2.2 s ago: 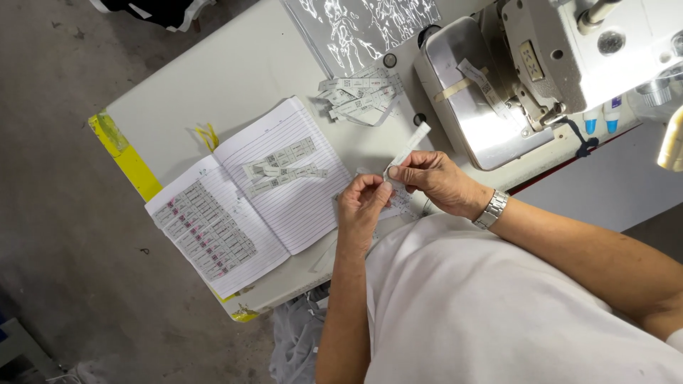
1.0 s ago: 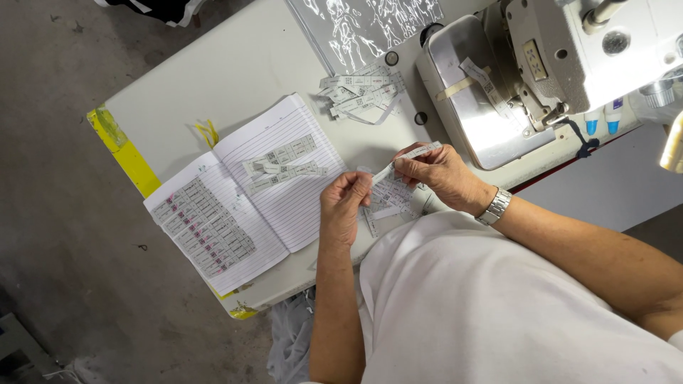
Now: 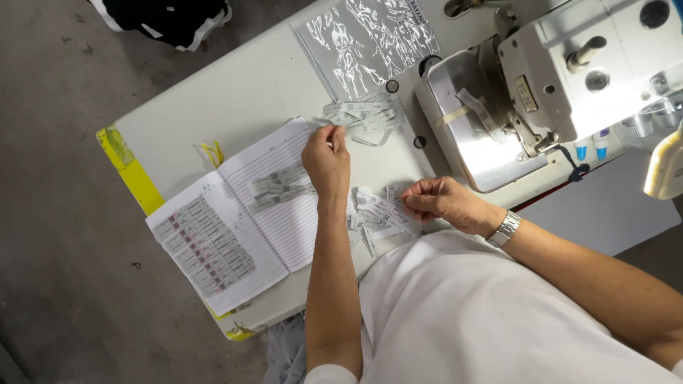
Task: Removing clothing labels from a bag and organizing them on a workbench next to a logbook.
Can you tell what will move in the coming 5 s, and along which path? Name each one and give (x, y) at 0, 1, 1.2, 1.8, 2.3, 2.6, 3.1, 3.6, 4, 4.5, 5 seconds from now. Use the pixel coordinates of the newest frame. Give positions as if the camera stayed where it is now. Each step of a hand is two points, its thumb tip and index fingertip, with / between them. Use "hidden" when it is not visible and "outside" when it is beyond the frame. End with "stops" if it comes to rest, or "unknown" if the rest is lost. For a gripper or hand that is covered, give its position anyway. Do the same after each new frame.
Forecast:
white printed label strip: hidden (385, 181) (385, 192) (378, 190) (386, 196) (381, 198) (385, 197) (389, 194) (390, 195) (465, 160) (478, 98)
left hand: (342, 128)/(339, 130) (383, 184)/(382, 182) (382, 186)/(384, 183) (367, 185)/(357, 172) (376, 193)/(377, 185) (359, 179)/(362, 173) (374, 195)/(367, 179) (368, 196)/(367, 177) (369, 197)/(368, 177) (431, 148)/(427, 122) (478, 88)/(466, 63)
right hand: (410, 198)/(405, 201) (418, 196)/(409, 189) (398, 195)/(386, 178) (394, 200)/(388, 183) (395, 201)/(388, 205) (397, 196)/(392, 203) (398, 190)/(393, 194) (396, 194)/(395, 194) (399, 195)/(397, 195) (505, 173)/(494, 180) (501, 204)/(498, 214)

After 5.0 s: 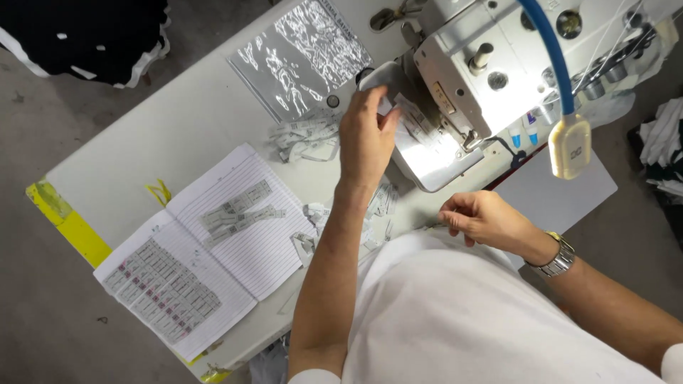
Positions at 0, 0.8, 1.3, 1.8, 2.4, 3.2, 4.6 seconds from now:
white printed label strip: (407, 115) (403, 128) stops
white printed label strip: hidden hidden hidden (345, 214) (332, 222) (328, 224) (226, 202)
left hand: (399, 109)/(385, 87) (363, 201)/(362, 196) (328, 209)/(322, 198) (345, 233)/(344, 237) (315, 227)/(319, 219) (309, 229)/(313, 221) (242, 208)/(204, 215)
right hand: (440, 211)/(442, 220) (398, 214)/(395, 208) (382, 229)/(382, 233) (351, 214)/(351, 216) (355, 208)/(352, 211) (351, 209)/(348, 212) (357, 214)/(355, 220)

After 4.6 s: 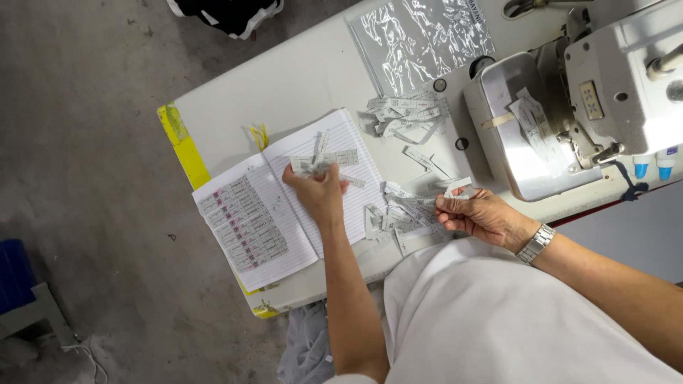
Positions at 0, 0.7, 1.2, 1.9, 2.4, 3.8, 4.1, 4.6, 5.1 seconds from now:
white printed label strip: (457, 188) (420, 195) (318, 104) (328, 96) stops
white printed label strip: hidden hidden (463, 190) (439, 214) (417, 201) (427, 206) (454, 182) (453, 183) (421, 178)
left hand: (332, 164)/(294, 162) (400, 192)/(402, 189) (306, 104)/(304, 103) (454, 234)/(443, 208) (422, 199)/(419, 199) (417, 181)/(417, 173) (437, 201)/(435, 191) (415, 190)/(420, 187) (395, 177)/(401, 173)
right hand: (444, 197)/(439, 203) (451, 183)/(441, 191) (452, 196)/(443, 203) (433, 230)/(448, 241) (439, 211)/(435, 221) (438, 231)/(433, 232) (446, 197)/(441, 202) (451, 185)/(445, 192) (448, 196)/(435, 191)

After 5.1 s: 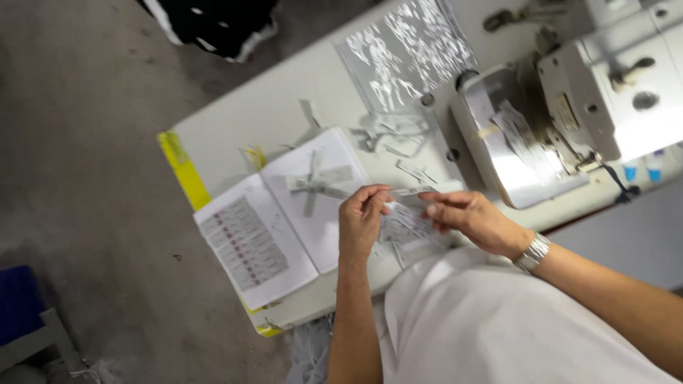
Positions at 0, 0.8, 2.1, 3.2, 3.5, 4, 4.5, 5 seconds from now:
white printed label strip: (314, 117) (314, 117) (419, 64) stops
white printed label strip: (410, 191) (312, 127) (415, 84) (418, 78) stops
white printed label strip: hidden hidden hidden (431, 190) (432, 203) (426, 199) (433, 70) (437, 52)
left hand: (384, 191)/(389, 188) (309, 129)/(295, 122) (393, 74)/(391, 53) (424, 210)/(416, 190) (436, 209)/(430, 199) (401, 185)/(404, 188) (420, 53)/(422, 59) (391, 60)/(375, 55)
right hand: (436, 208)/(424, 203) (443, 214)/(435, 217) (459, 219)/(452, 225) (445, 202)/(447, 197) (446, 208)/(447, 211) (451, 207)/(457, 225) (463, 207)/(462, 220) (463, 205)/(463, 215)

